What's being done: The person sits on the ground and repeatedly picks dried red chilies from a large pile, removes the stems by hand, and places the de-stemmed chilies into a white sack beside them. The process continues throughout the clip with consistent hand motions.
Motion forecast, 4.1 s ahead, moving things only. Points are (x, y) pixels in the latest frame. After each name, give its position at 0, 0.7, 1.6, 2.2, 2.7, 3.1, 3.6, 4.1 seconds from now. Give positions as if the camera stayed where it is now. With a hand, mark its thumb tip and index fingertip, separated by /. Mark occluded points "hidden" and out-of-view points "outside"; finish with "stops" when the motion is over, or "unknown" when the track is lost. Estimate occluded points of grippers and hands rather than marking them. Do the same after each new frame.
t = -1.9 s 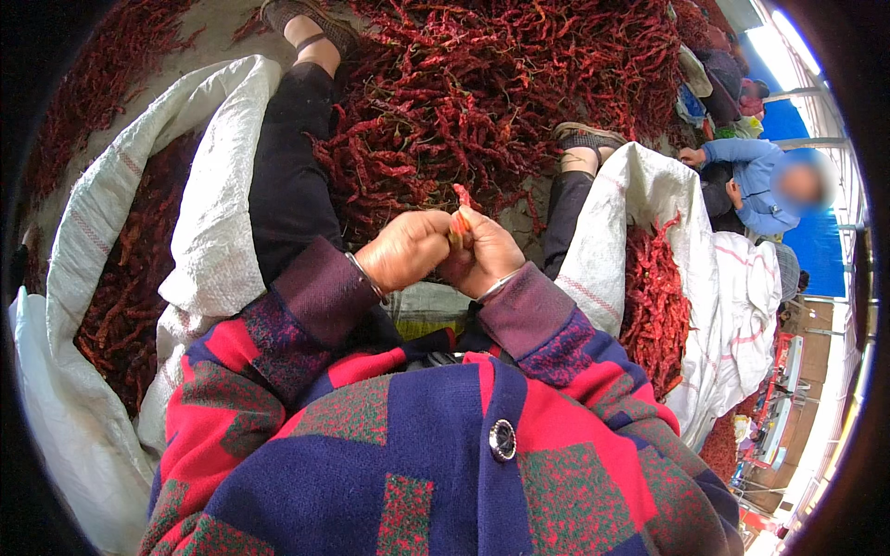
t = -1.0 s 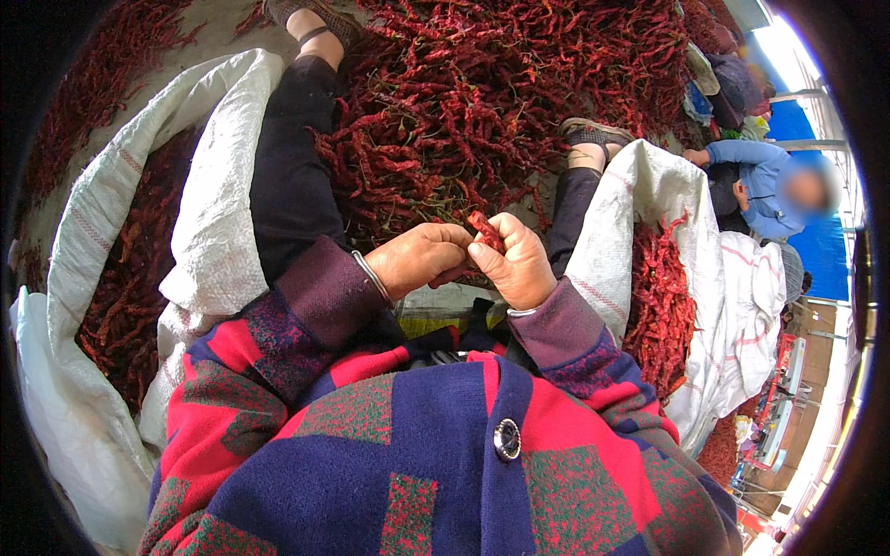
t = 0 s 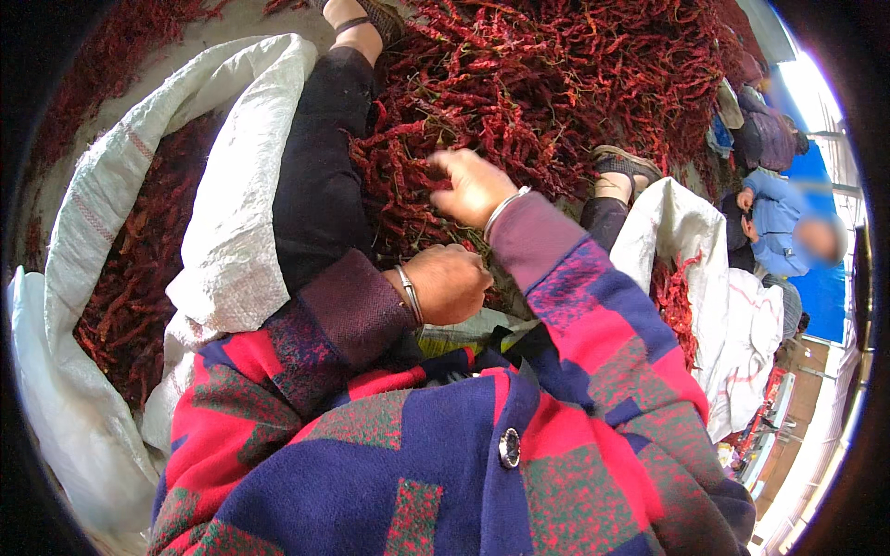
bunch of dried red chilies: (535, 223) (526, 212) (527, 272) (539, 214) (545, 180) (541, 214) (551, 227) (448, 185)
left hand: (472, 295)/(468, 288) (487, 234)/(489, 228) (490, 237)/(485, 261) (479, 310)/(471, 302) (495, 237)/(491, 226) (490, 249)/(496, 251) (482, 340)/(477, 329) (466, 323)/(458, 313)
right hand: (438, 190)/(434, 160) (546, 198)/(531, 190) (504, 265)/(497, 258) (442, 206)/(449, 187) (531, 191)/(519, 196) (515, 224)/(511, 216) (531, 230)/(529, 245) (451, 200)/(461, 191)

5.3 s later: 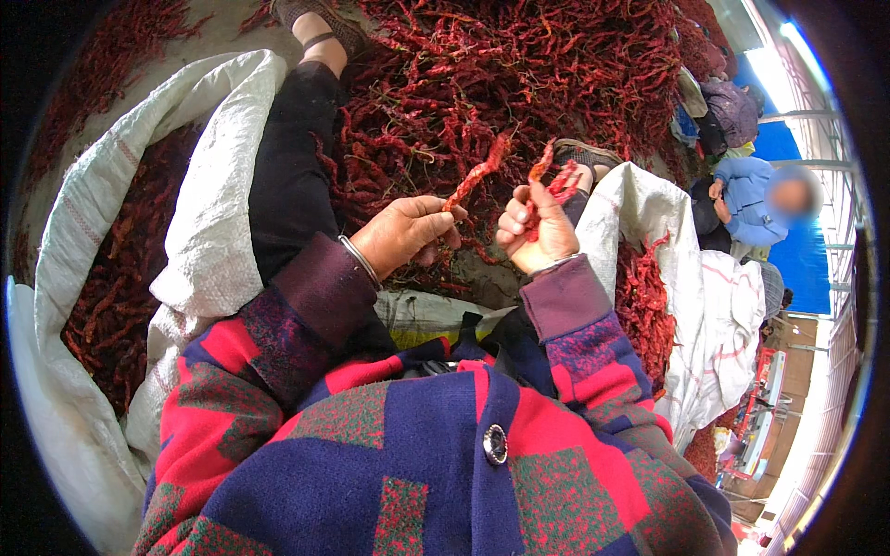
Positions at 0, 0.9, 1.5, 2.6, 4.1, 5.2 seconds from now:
bunch of dried red chilies: (548, 186) (504, 198) (492, 208) (505, 188) hidden hidden
left hand: (455, 217)/(463, 219) (462, 247)/(460, 251) (468, 279)/(454, 281) (457, 295)/(456, 303) (433, 307)/(427, 302) (456, 235)/(461, 238)
right hand: (539, 182)/(520, 195) (476, 218)/(481, 216) (475, 228)/(472, 230) (499, 209)/(483, 212) (464, 201)/(461, 199) (454, 232)/(455, 226)

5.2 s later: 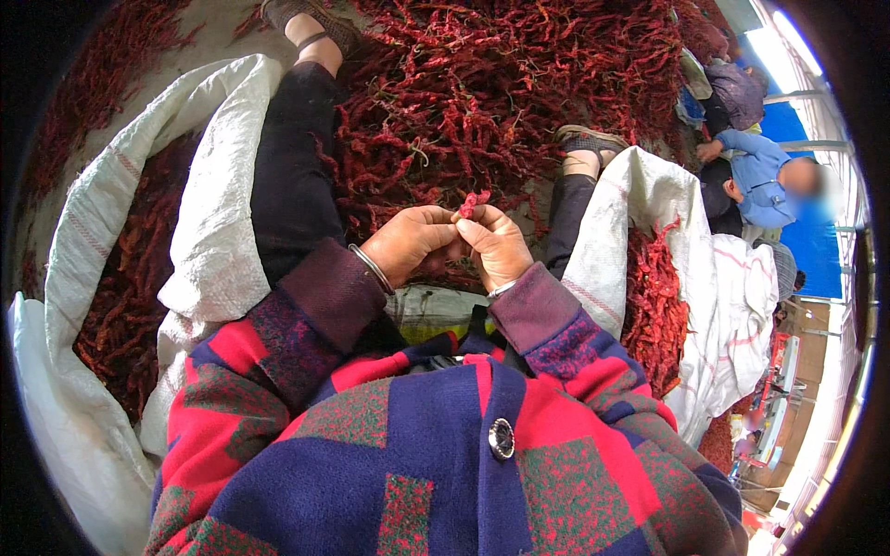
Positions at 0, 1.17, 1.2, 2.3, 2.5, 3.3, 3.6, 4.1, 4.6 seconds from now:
small dried red chili: (471, 207) (490, 234) (508, 212) hidden hidden hidden hidden hidden hidden
bunch of dark red chilies: hidden hidden hidden hidden hidden hidden hidden (512, 203) (488, 222)
left hand: (461, 228)/(467, 231) (441, 209)/(441, 215) (439, 207)/(439, 214) (464, 259)/(468, 250) (461, 260)/(466, 253) (456, 289)/(446, 282) (456, 286)/(448, 279) (455, 230)/(456, 220) (469, 257)/(472, 258)
right hand: (459, 225)/(460, 219) (480, 215)/(489, 241) (495, 205)/(500, 238) (486, 226)/(480, 225) (474, 220)/(469, 221) (396, 184)/(388, 166) (440, 211)/(441, 198) (512, 186)/(502, 187) (493, 199)/(482, 200)

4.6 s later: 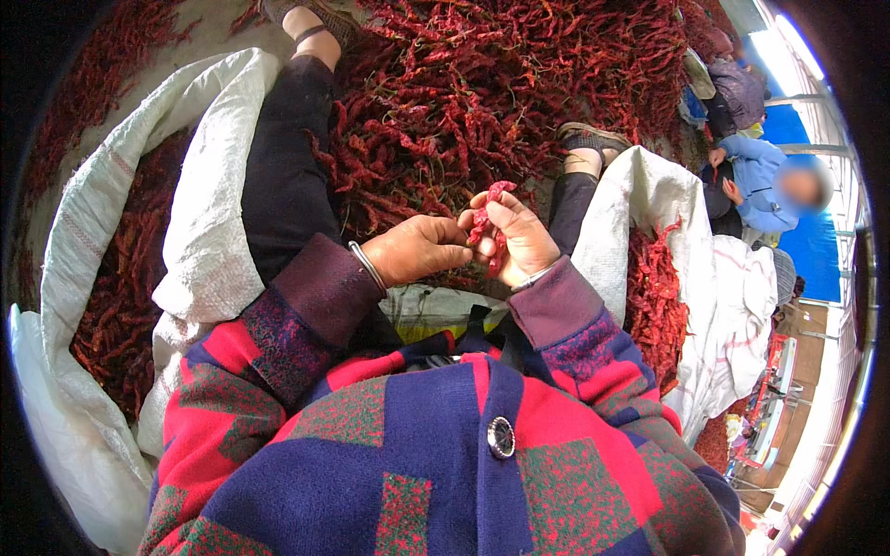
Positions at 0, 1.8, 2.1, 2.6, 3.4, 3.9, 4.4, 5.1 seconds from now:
bunch of dark red chilies: (488, 222) (458, 236) (479, 221) (471, 205) (456, 178) (491, 202) (512, 200) (507, 213)
left hand: (468, 258)/(471, 258) (445, 204)/(457, 223) (422, 199)/(435, 203) (390, 185)/(403, 181) (436, 224)/(435, 238) (456, 246)/(458, 252) (449, 231)/(465, 212) (433, 233)/(430, 226)
right hand: (494, 199)/(482, 200) (448, 256)/(449, 249) (466, 236)/(467, 226) (438, 219)/(436, 213) (443, 203)/(440, 205) (464, 222)/(464, 221) (493, 206)/(494, 220) (484, 219)/(489, 237)

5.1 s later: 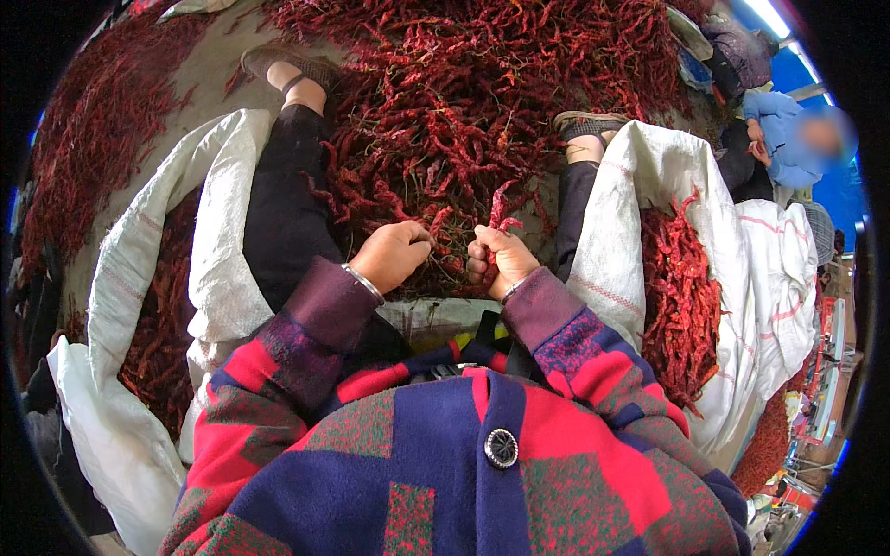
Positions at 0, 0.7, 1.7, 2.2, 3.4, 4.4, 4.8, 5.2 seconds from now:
bunch of dark red chilies: (499, 217) (441, 210) (459, 224) (460, 234) (506, 216) (456, 177) (450, 172) (684, 222)
left hand: (428, 248)/(428, 242) (429, 256)/(432, 249) (448, 272)/(457, 265) (455, 282)/(459, 290) (404, 229)/(405, 226) (443, 225)/(447, 217) (430, 228)/(445, 223) (387, 197)/(401, 189)
right hand: (477, 227)/(486, 243) (430, 227)/(425, 223) (444, 254)/(441, 236) (449, 268)/(448, 249) (498, 235)/(492, 233) (442, 207)/(446, 189) (450, 204)/(448, 204) (677, 245)/(678, 234)

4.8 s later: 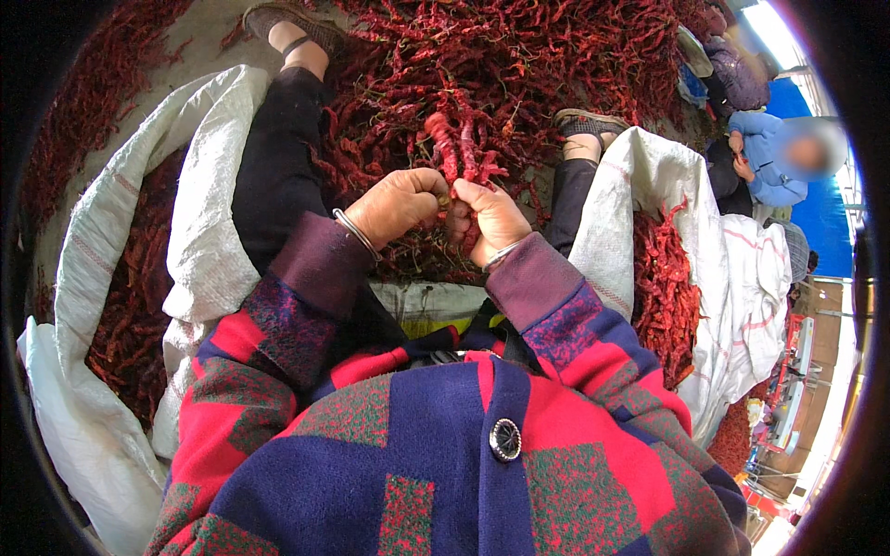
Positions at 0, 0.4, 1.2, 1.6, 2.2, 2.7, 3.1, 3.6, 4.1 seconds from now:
bunch of dark red chilies: (463, 153) (676, 228) hidden hidden hidden hidden hidden hidden hidden
long straight red chili: hidden hidden hidden (481, 159) (457, 153) (494, 157) (491, 161) (383, 96) hidden
left hand: (436, 208)/(452, 204) (393, 171)/(409, 164) (387, 171)/(392, 157) (452, 235)/(459, 229) (459, 218)/(457, 229) (454, 222)/(466, 229) (449, 225)/(464, 224) (445, 273)/(456, 278) (445, 309)/(444, 304)
right hand: (459, 185)/(457, 185) (668, 248)/(669, 238) (458, 234)/(462, 220) (478, 193)/(476, 189) (456, 198)/(457, 192) (483, 195)/(473, 184) (478, 188)/(471, 189) (404, 144)/(385, 145) (415, 235)/(416, 222)

